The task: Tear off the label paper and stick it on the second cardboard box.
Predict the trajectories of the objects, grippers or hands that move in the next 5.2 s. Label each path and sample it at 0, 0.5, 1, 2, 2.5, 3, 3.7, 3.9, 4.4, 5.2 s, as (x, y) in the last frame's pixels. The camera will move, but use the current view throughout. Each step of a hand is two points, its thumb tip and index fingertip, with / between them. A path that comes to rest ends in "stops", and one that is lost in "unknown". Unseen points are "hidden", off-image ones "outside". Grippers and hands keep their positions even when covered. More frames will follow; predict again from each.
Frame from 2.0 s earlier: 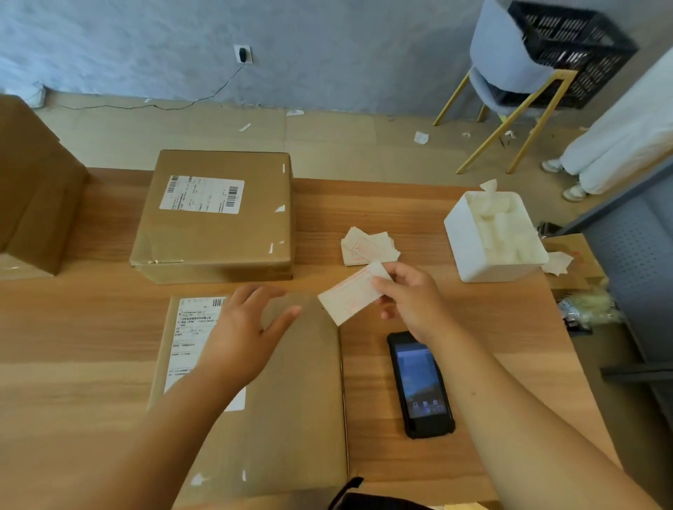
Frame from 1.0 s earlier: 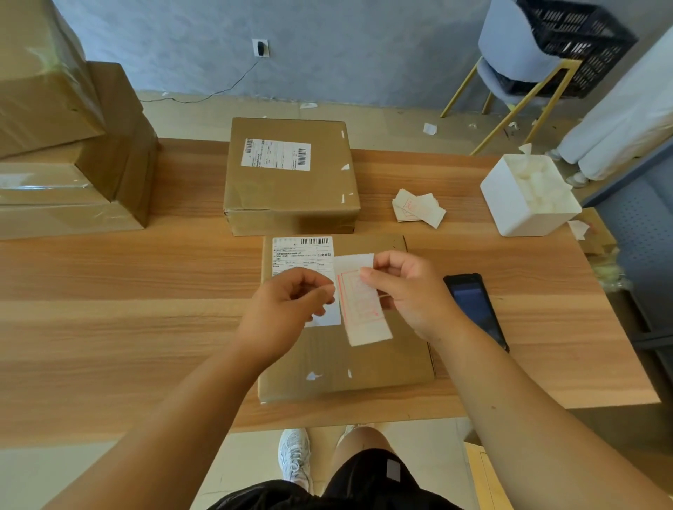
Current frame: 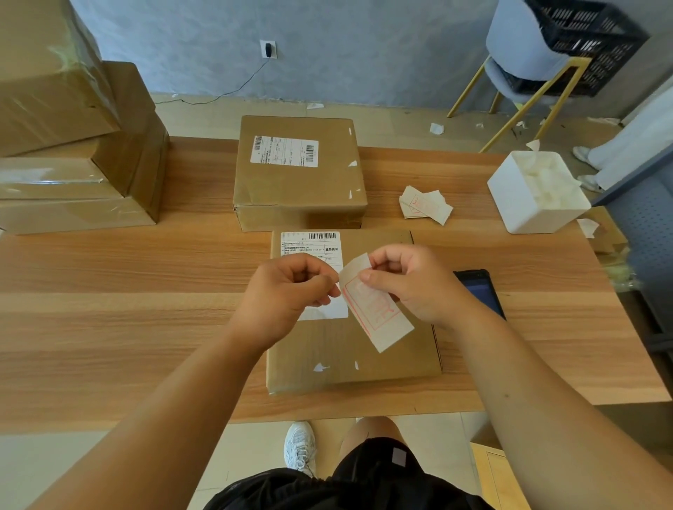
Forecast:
white label with red print: (374, 302) (349, 281) (349, 269) (514, 247) (600, 236) (613, 226) (573, 216) (535, 226) (429, 297) (383, 260)
translucent label backing paper: hidden hidden (333, 296) (400, 247) (552, 195) (565, 180) hidden hidden hidden hidden
left hand: (329, 278)/(335, 282) (331, 269)/(337, 273) (325, 269)/(332, 274) (401, 235)/(400, 225) (546, 185)/(549, 189) (550, 174)/(547, 175) (535, 215)/(533, 213) (503, 228)/(503, 226) (396, 281)/(397, 285) (351, 251)/(344, 249)
right hand: (360, 273)/(356, 270) (353, 267)/(347, 265) (366, 258)/(357, 263) (536, 245)/(525, 250) (619, 224)/(614, 237) (629, 217)/(628, 226) (586, 235)/(593, 224) (551, 249)/(550, 235) (453, 302)/(447, 286) (407, 256)/(416, 252)

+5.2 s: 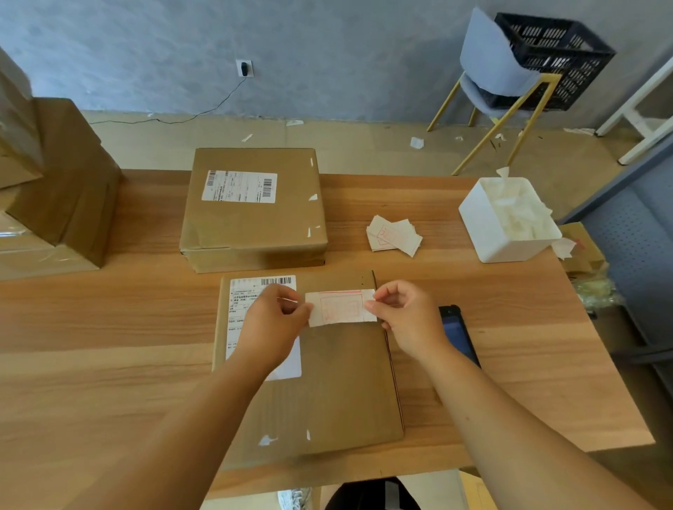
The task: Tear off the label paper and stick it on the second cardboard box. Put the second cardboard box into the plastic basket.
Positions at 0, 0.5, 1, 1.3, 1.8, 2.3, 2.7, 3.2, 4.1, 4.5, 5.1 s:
cardboard box with a large shipping label: (307, 365) (307, 365) (307, 365) (307, 365) (307, 365) (307, 365) (307, 365) (305, 361) (236, 340) outside outside
white label with red print: (341, 307) (340, 289) (339, 284) (340, 276) (339, 289) (337, 291) (336, 291) (339, 291) (264, 252) outside outside
left hand: (305, 300)/(296, 298) (299, 281)/(307, 276) (313, 278)/(310, 281) (309, 267)/(315, 278) (307, 284)/(310, 287) (307, 287)/(310, 264) (309, 294)/(305, 274) (246, 310)/(231, 291) (100, 368)/(105, 352) outside unknown
right hand: (366, 301)/(374, 299) (366, 276)/(359, 270) (362, 268)/(354, 259) (367, 266)/(362, 255) (357, 284)/(355, 274) (356, 288)/(358, 265) (363, 293)/(357, 271) (375, 304)/(382, 290) (304, 278)/(307, 232) (10, 376)/outside outside

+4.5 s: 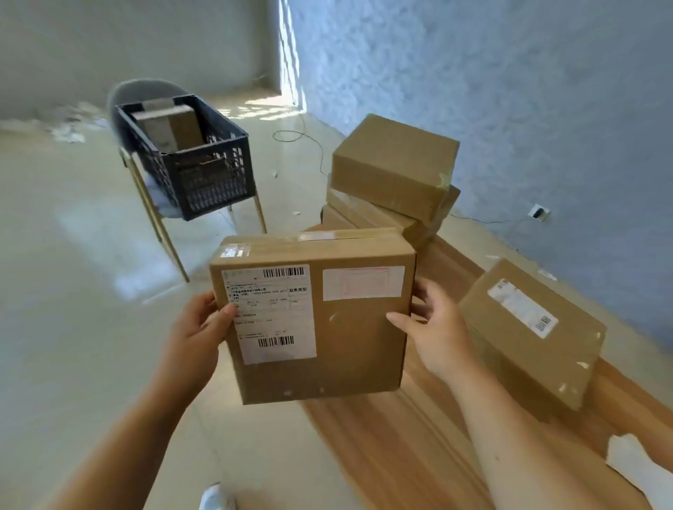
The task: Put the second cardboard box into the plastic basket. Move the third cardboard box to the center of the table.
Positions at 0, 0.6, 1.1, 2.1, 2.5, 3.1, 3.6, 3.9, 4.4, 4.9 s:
cardboard box with a large shipping label: (316, 321) (111, 250) (127, 149) (159, 85) (177, 118) (176, 136) (169, 123) (166, 127) (166, 127) hidden
white label with red print: (363, 283) (146, 207) (155, 126) (181, 87) (194, 117) (191, 135) (185, 119) (184, 121) (184, 121) hidden
left hand: (229, 303)/(237, 292) (4, 231)/(14, 223) (53, 121)/(59, 128) (116, 73)/(120, 81) (142, 105)/(140, 111) (150, 122)/(142, 125) (143, 108)/(139, 112) (140, 105)/(137, 108) (174, 116)/(178, 119) (199, 173)/(207, 175)
right hand: (386, 312)/(401, 277) (160, 220)/(170, 200) (166, 95)/(174, 122) (187, 64)/(185, 71) (199, 96)/(200, 102) (192, 115)/(197, 121) (188, 97)/(196, 101) (184, 100)/(196, 107) (208, 137)/(227, 143) (228, 209)/(254, 218)

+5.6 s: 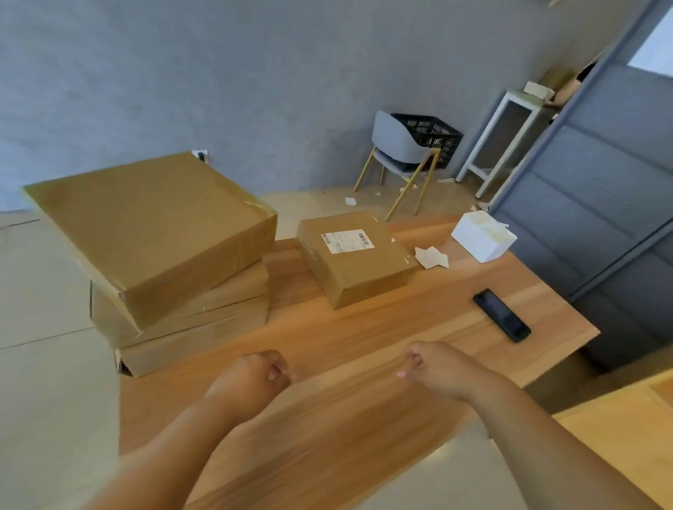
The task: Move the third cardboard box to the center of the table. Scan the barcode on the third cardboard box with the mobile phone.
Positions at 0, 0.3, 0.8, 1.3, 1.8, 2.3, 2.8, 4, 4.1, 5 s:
cardboard box with a narrow shipping label: (354, 256) (354, 256) (360, 251) (365, 275) (387, 309) (416, 315) (426, 312) stops
black mobile phone: (502, 314) (502, 314) (502, 314) (502, 314) (502, 314) (502, 314) (502, 314) (504, 290) (502, 286) (518, 296)
left hand: (293, 370)/(290, 366) (338, 324)/(333, 326) (355, 271)/(329, 276) (331, 301)/(321, 296) (350, 320)/(315, 317) (395, 332)/(374, 314) (436, 317)/(431, 310) (453, 325)/(443, 311) (442, 333)/(429, 317) (434, 335)/(403, 321)
right hand: (395, 368)/(400, 349) (422, 320)/(426, 310) (414, 269)/(412, 257) (422, 274)/(416, 277) (426, 306)/(416, 283) (459, 332)/(451, 317) (496, 307)/(493, 306) (498, 307)/(496, 283) (498, 304)/(493, 276) (521, 318)/(504, 293)

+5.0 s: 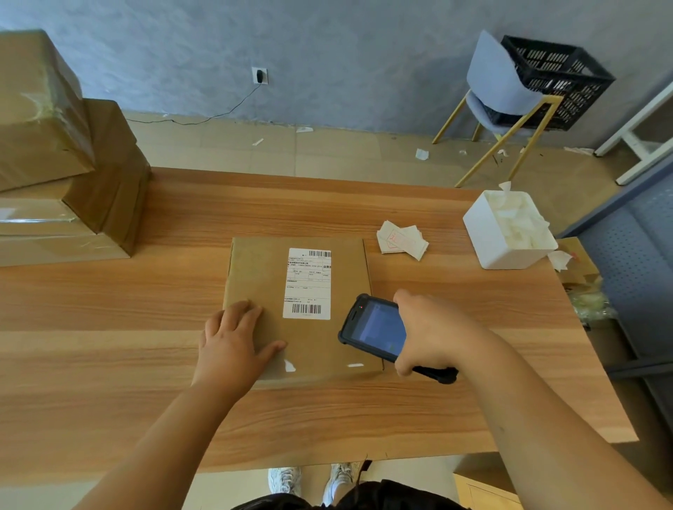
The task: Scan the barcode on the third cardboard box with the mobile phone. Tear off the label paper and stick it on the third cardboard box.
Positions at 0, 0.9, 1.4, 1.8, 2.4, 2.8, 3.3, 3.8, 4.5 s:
black mobile phone: (394, 336) (456, 333) (452, 321) stops
white label with red print: (406, 241) (406, 241) (406, 241) (407, 240) (411, 247) (412, 227) (358, 254) (326, 277) (318, 289)
left hand: (282, 341)/(257, 308) (361, 313)/(352, 287) (358, 276)/(347, 255) (361, 266)/(349, 246) (363, 270)/(345, 254) (363, 269)/(353, 256) (324, 261)/(325, 255) (288, 281)/(288, 275) (291, 297)/(294, 301)
right hand: (401, 371)/(400, 323) (430, 343)/(465, 331) (427, 277)/(449, 274) (410, 245)/(417, 252) (430, 250)/(430, 250) (430, 233)/(430, 229) (381, 254)/(381, 250) (352, 265)/(348, 260) (337, 261)/(336, 257)

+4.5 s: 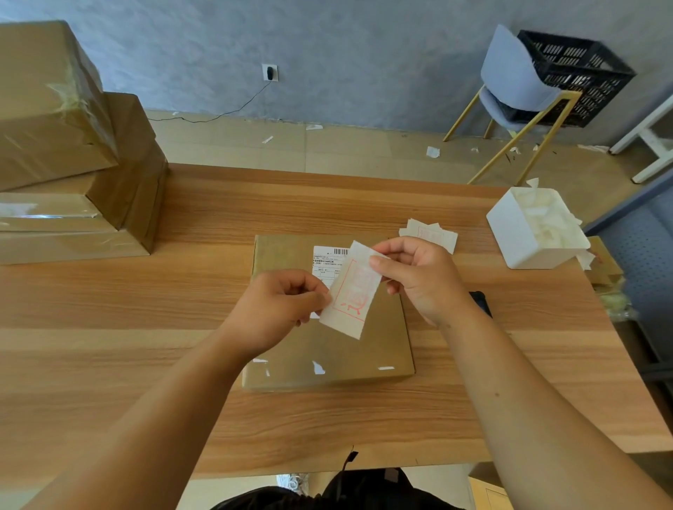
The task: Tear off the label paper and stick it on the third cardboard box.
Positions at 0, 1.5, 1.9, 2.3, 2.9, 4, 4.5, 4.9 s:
white label with red print: (352, 289) (359, 306) (346, 291) (356, 281) (470, 287) (644, 267) (616, 250) (554, 265)
translucent label backing paper: hidden hidden hidden (345, 304) (396, 270) (568, 224) (580, 219) hidden
left hand: (325, 297)/(329, 301) (319, 282)/(325, 286) (330, 272)/(333, 280) (342, 278)/(347, 286) (353, 268)/(354, 273) (549, 232)/(551, 230) (561, 243)/(557, 237) (501, 266)/(505, 262)
right hand: (372, 259)/(371, 255) (345, 290)/(341, 281) (335, 279)/(331, 278) (370, 271)/(365, 277) (504, 299)/(498, 297) (639, 273)/(643, 277) (614, 268)/(616, 266) (562, 276)/(551, 278)

